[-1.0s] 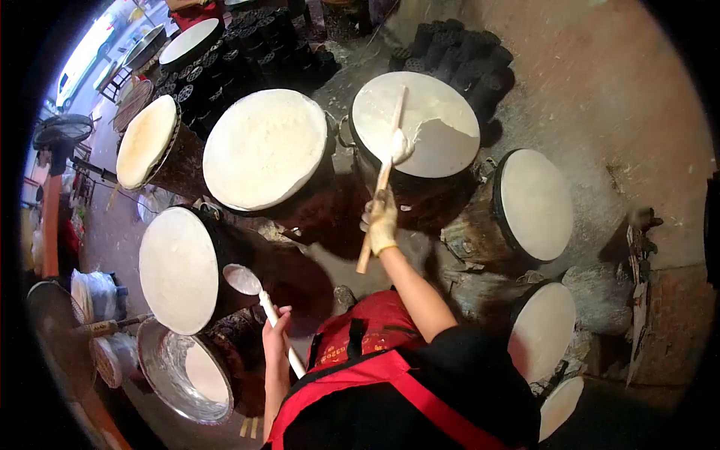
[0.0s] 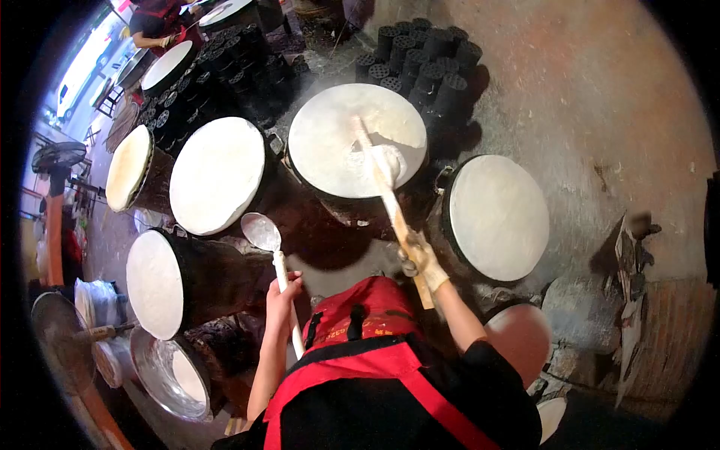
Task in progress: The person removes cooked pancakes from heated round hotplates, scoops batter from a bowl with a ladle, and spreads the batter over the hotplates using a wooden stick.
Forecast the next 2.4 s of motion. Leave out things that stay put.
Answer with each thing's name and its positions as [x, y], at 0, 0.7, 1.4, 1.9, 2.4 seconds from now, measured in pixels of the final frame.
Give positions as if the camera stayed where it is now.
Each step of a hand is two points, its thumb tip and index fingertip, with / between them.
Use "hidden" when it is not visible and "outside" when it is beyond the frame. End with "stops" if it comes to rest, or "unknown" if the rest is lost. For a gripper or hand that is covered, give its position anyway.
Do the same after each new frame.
metal ladle with white handle: [282, 279] [281, 269] [300, 268] [311, 221] [313, 197]
wooden spreading stick: [393, 210] [399, 189] [387, 197] [394, 206] [387, 212]
left hand: [298, 280]/[298, 274] [290, 267]/[290, 272] [310, 273]/[310, 274] [320, 217]/[316, 224] [329, 182]/[333, 184]
right hand: [416, 232]/[402, 230] [396, 204]/[403, 189] [393, 216]/[391, 204] [413, 243]/[410, 231] [399, 224]/[395, 214]

